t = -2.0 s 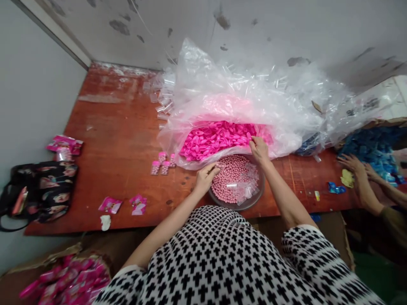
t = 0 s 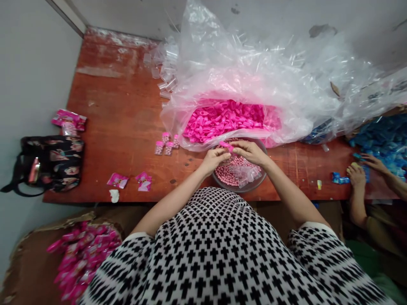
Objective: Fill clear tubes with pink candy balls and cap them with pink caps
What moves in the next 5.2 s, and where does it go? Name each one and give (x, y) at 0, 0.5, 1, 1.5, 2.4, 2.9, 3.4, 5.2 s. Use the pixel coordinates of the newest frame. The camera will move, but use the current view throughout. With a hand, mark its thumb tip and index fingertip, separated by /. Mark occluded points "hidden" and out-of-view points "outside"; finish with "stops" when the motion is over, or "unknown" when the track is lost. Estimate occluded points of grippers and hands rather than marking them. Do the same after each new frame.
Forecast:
clear candy tube: (227, 153) (224, 152) (224, 153) (225, 154) (223, 167) hidden hidden hidden
pink cap: (227, 147) (223, 146) (224, 145) (225, 149) (225, 161) (232, 210) (239, 215) (248, 157)
left hand: (232, 154)/(233, 152) (224, 152)/(225, 148) unknown
right hand: (233, 150)/(227, 147) (229, 146)/(224, 146) (229, 146)/(224, 148) (228, 156)/(219, 144) (225, 170)/(227, 168) (226, 217)/(231, 211) (240, 223)/(248, 220) (245, 153)/(241, 152)

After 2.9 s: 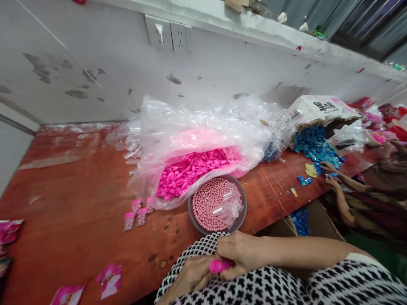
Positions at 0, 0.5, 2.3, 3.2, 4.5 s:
pink cap: (219, 266) (226, 267) (221, 198) (203, 205) (203, 201)
right hand: (219, 277)/(222, 266) (232, 277)/(237, 269) (218, 196)/(216, 195) (210, 210)/(208, 204) (202, 218)/(204, 195)

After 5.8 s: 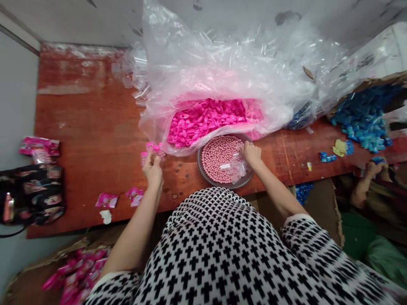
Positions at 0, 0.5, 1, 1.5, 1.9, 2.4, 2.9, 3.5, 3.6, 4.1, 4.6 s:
clear candy tube: (242, 150) (227, 155) (212, 159) (209, 159) (214, 158) (216, 157) (213, 155) (209, 149) (207, 148) (214, 145) (216, 150)
pink cap: hidden hidden hidden hidden hidden hidden hidden hidden (226, 109) (218, 137) (220, 150)
left hand: (161, 154)/(158, 150) (222, 161)/(222, 152) (217, 161)/(215, 154) (208, 162)/(207, 155) (214, 159)/(215, 155) (214, 159)/(216, 154) (212, 155)/(214, 152) (210, 151)/(212, 147) (208, 149)/(210, 145) (214, 149)/(215, 143) (215, 152)/(217, 146)
right hand: (243, 147)/(247, 145) (231, 155)/(231, 152) (225, 151)/(224, 149) (215, 159)/(214, 157) (220, 161)/(217, 150) (218, 161)/(214, 153) (221, 162)/(220, 158) (225, 107)/(230, 110) (225, 107)/(230, 110) (220, 145)/(219, 138) (221, 155)/(219, 149)

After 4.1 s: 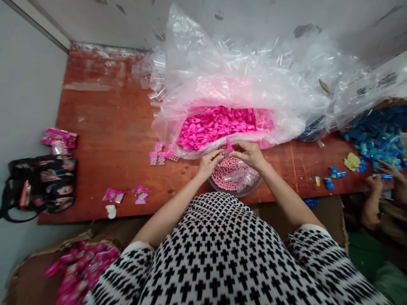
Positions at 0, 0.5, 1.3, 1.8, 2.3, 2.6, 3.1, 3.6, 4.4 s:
clear candy tube: (224, 152) (226, 155) (227, 154) (228, 154) (226, 157) (227, 157) (221, 161) (222, 157) (151, 153)
pink cap: (230, 146) (232, 156) (237, 148) (234, 147) (230, 151) (231, 153) (227, 151) (223, 150) (151, 146)
left hand: (224, 156)/(225, 151) (225, 161)/(228, 154) (224, 159)/(227, 152) (225, 159)/(228, 153) (225, 160)/(228, 156) (227, 163)/(230, 157) (227, 165)/(227, 167) (221, 158)/(222, 154) (166, 147)/(170, 145)
right hand: (230, 154)/(230, 147) (232, 165)/(230, 159) (232, 160)/(232, 153) (232, 158)/(231, 152) (228, 163)/(231, 160) (228, 165)/(234, 164) (225, 168)/(214, 153) (216, 167)/(223, 144) (244, 161)/(243, 159)

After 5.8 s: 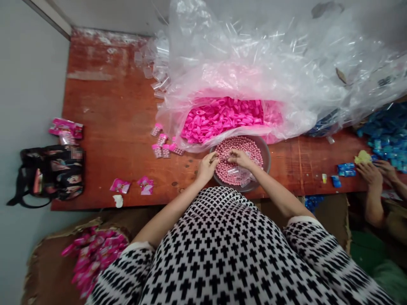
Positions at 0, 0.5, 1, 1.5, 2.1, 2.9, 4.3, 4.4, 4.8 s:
clear candy tube: (219, 157) (227, 154) (215, 155) (205, 152) (208, 147) (214, 153) (162, 141) (161, 140) (157, 140)
pink cap: hidden hidden hidden hidden (210, 143) (215, 149) (164, 134) (164, 134) (161, 136)
clear candy tube: hidden hidden hidden hidden hidden hidden (243, 156) (245, 157) (231, 156)
left hand: (219, 160)/(220, 153) (228, 158)/(228, 152) (215, 159)/(216, 152) (197, 153)/(198, 146) (205, 151)/(205, 145) (209, 157)/(210, 149) (168, 146)/(165, 138) unknown
right hand: (227, 160)/(226, 158) (235, 159)/(232, 150) (223, 134)/(220, 132) (201, 111)/(200, 111) (208, 149)/(203, 144) (213, 160)/(210, 153) (244, 157)/(240, 157) (246, 158)/(244, 159) (235, 160)/(232, 153)

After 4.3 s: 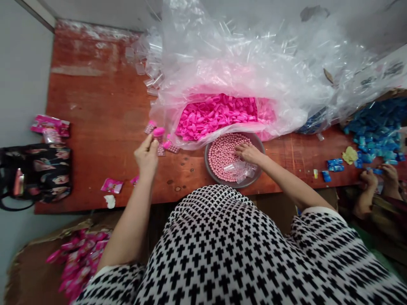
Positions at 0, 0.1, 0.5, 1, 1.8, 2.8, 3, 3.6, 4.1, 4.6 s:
clear candy tube: (238, 153) (240, 154) (227, 152) (224, 148) (223, 152) (189, 146) (191, 145) (198, 147) (216, 150) (214, 153)
pink cap: hidden hidden hidden hidden hidden hidden hidden (221, 112) (227, 141) (216, 151)
right hand: (240, 154)/(235, 154) (241, 155)/(239, 156) (230, 156)/(227, 150) (226, 150)/(223, 144) (223, 157)/(223, 152) (189, 114)/(191, 116) (192, 112)/(195, 115) (218, 114)/(217, 114) (225, 147)/(226, 140) (218, 156)/(219, 155)

